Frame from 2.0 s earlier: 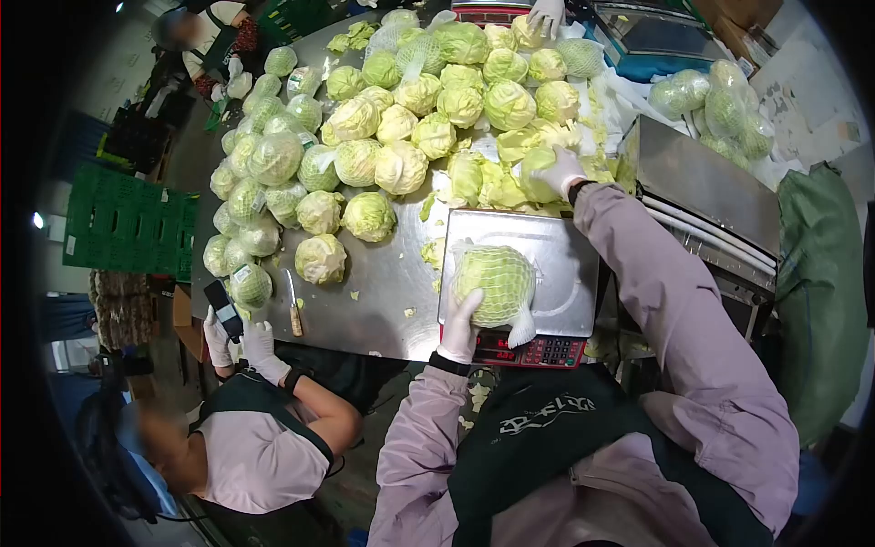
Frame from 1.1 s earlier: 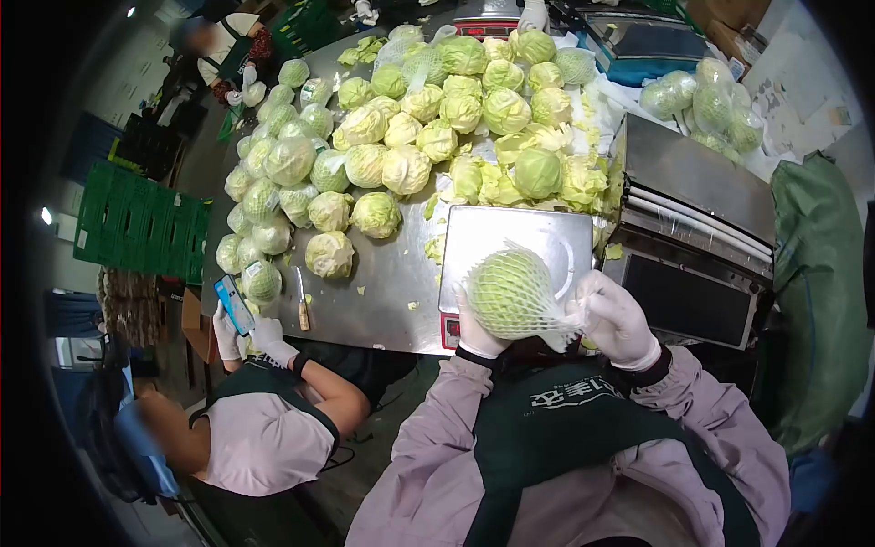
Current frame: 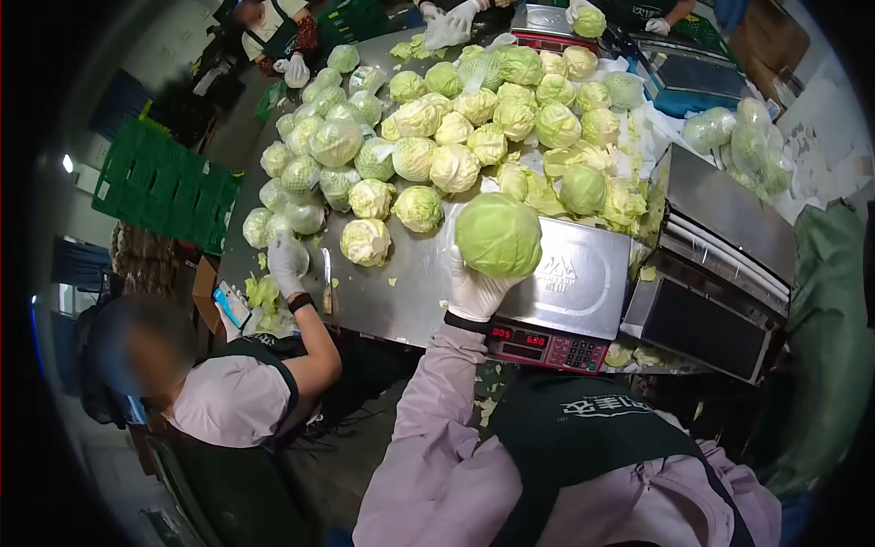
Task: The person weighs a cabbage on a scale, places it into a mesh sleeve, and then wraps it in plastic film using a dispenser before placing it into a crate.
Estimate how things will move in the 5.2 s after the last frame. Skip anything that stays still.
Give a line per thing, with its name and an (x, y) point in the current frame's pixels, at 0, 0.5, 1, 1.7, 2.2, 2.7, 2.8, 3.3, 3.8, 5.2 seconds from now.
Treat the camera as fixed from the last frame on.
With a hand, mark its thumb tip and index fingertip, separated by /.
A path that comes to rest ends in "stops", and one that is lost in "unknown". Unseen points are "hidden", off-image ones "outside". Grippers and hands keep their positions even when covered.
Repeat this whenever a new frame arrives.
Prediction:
large green cabbage: (498, 237) (558, 273) (611, 292) (657, 296) (711, 290) (726, 281) (725, 280) (725, 277) (721, 282) (708, 289)
left hand: (450, 246)/(497, 220) (531, 288)/(529, 254) (604, 325)/(577, 255) (630, 287)/(642, 282) (680, 277)/(693, 280) (703, 282)/(698, 268) (705, 282)/(695, 267) (704, 282)/(693, 264) (702, 289)/(691, 268) (648, 276)/(691, 268)
right hand: (645, 422)/(643, 419) (615, 316)/(615, 282) (632, 329)/(634, 273) (676, 334)/(686, 298) (737, 319)/(746, 294) (745, 309)/(755, 289) (747, 306)/(756, 289) (750, 299)/(758, 286) (752, 298)/(753, 290) (751, 316)/(743, 267)

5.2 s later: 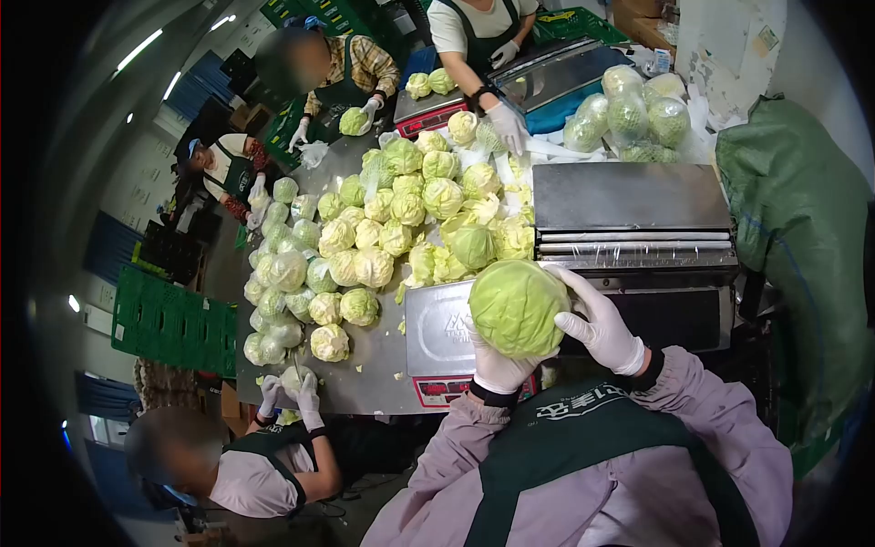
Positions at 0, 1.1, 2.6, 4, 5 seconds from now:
large green cabbage: (518, 308) (525, 310) (650, 265) (587, 367) (613, 366)
left hand: (456, 318)/(520, 290) (475, 315)/(515, 292) (651, 301)/(613, 250) (590, 390)/(572, 328) (607, 410)/(600, 325)
right hand: (554, 320)/(553, 270) (553, 342)/(574, 264) (656, 318)/(670, 242) (616, 368)/(611, 356) (648, 366)/(647, 357)

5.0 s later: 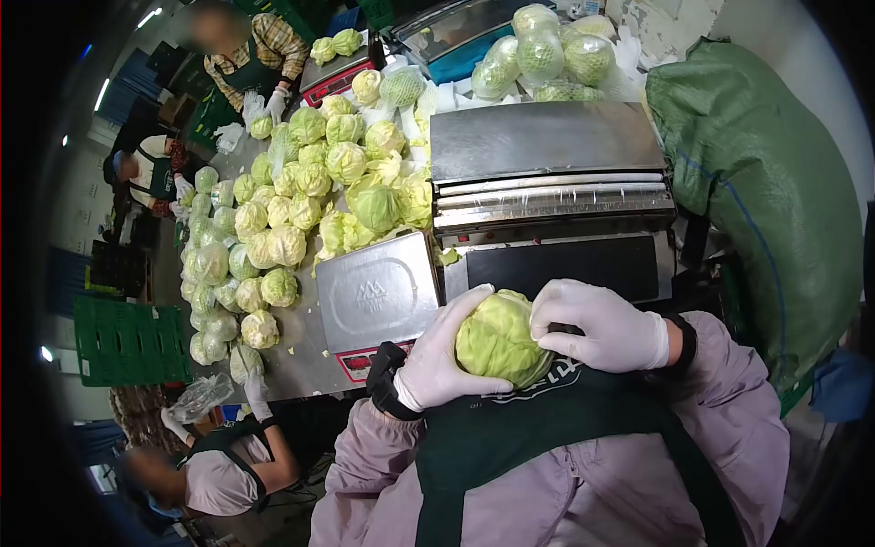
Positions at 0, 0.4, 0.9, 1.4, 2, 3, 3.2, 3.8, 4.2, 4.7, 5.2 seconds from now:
right hand: (546, 338)/(543, 328) (540, 337)/(543, 331) (544, 338)/(531, 323) (542, 351)/(534, 343) (530, 354)/(532, 343) (531, 353)/(522, 339) (531, 355)/(524, 346) (532, 351)/(534, 343) (562, 292)/(565, 291) (532, 347)/(528, 338) (534, 346)/(539, 340)

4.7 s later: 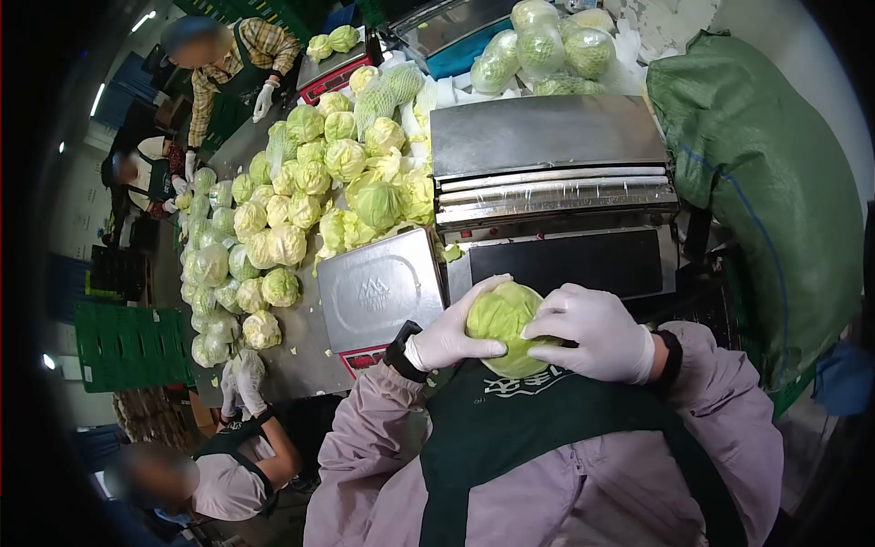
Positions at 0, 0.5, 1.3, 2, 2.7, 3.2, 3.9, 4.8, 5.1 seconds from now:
large green cabbage: (510, 328) (511, 332) (513, 323) (509, 323) (508, 321) (505, 318) (491, 316) (513, 250) (475, 228)
left hand: (506, 351)/(510, 280) (505, 358)/(511, 280) (486, 324)/(509, 282) (486, 312)/(509, 285) (486, 311)/(509, 283) (479, 304)/(507, 291) (448, 293)/(493, 289) (479, 258)/(475, 227) (414, 218)/(473, 203)
right hand: (541, 345)/(537, 336) (543, 344)/(547, 338) (545, 322)/(541, 309) (542, 324)/(532, 305) (546, 335)/(542, 328) (545, 339)/(544, 318) (568, 324)/(565, 312) (540, 270)/(531, 219) (563, 234)/(546, 226)

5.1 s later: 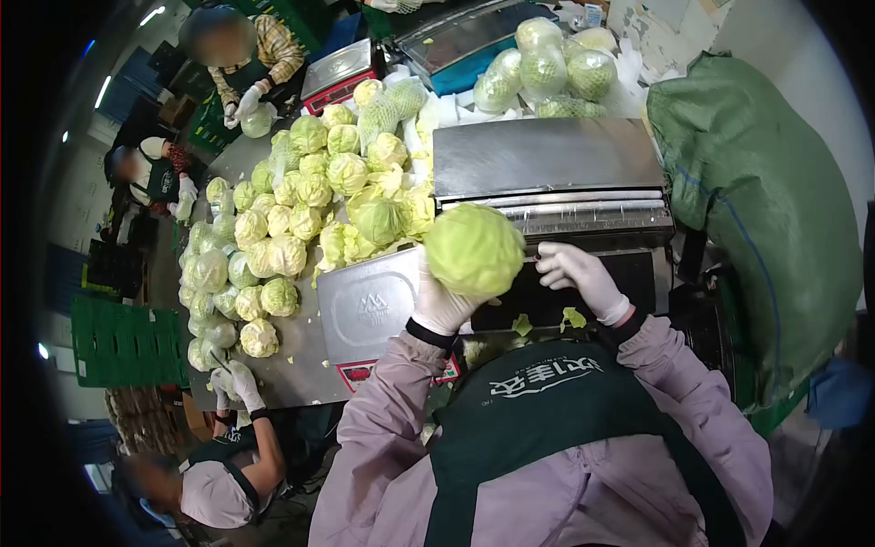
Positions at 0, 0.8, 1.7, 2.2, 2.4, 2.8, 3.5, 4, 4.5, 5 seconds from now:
large green cabbage: (474, 252) (498, 200) (554, 154) (554, 154) (554, 154) (555, 151) (570, 282) (568, 289) (556, 343) (622, 375)
sheet of clear plastic film: hidden hidden (557, 181) (567, 206) (582, 149) (554, 147) (572, 274) (574, 288) (556, 343) (619, 375)
left hand: (416, 242)/(474, 227) (449, 183)/(490, 182) (501, 191)/(504, 163) (501, 223)/(502, 223) (487, 156)/(503, 148) (511, 169)/(522, 144) (549, 309)/(541, 317) (508, 289)/(516, 303) (526, 351)/(524, 355) (639, 321)/(634, 308)
right hand: (559, 259)/(543, 250) (545, 216)/(531, 199) (617, 188)/(603, 179) (631, 214)/(627, 217) (661, 160)/(646, 166) (590, 146)/(568, 127) (597, 295)/(595, 310) (639, 307)/(630, 312) (570, 347)/(563, 348) (614, 321)/(600, 330)

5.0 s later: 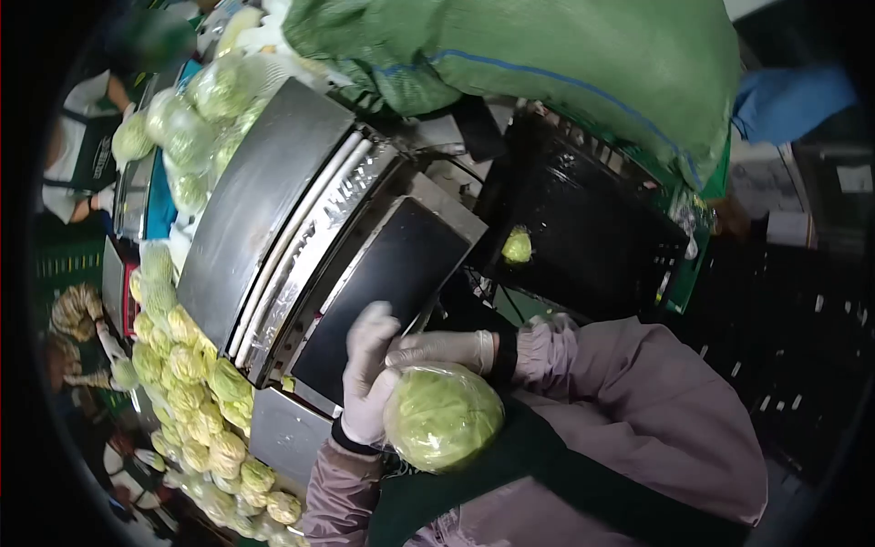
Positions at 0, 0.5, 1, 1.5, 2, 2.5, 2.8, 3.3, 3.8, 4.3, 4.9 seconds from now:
large green cabbage: (443, 416) (515, 312) (542, 206) (535, 221) (535, 221) hidden hidden hidden hidden hidden hidden
small green cabbage: (232, 384) (232, 384) (232, 384) (232, 384) (220, 384) (221, 429) (260, 448) stops
sheet of clear plastic film: (443, 412) (515, 310) (542, 206) (535, 221) (535, 221) hidden hidden hidden hidden hidden hidden
left hand: (397, 372)/(392, 344) (477, 314)/(456, 285) (423, 339)/(420, 320) (340, 404)/(332, 388) (222, 379)/(205, 405) (223, 443)/(206, 439) (273, 461)/(240, 461) (317, 478)/(302, 479) (387, 482)/(377, 477) (303, 512)/(294, 509) (246, 486)/(256, 481)
right hand: (394, 358)/(393, 373) (544, 299)/(506, 267) (541, 193)/(552, 197) (547, 184)/(554, 182) (399, 248)/(390, 218) (338, 359)/(329, 350) (301, 425)/(280, 412) (345, 448)/(344, 438) (374, 453)/(375, 443) (260, 462)/(226, 439) (259, 464)/(237, 434)

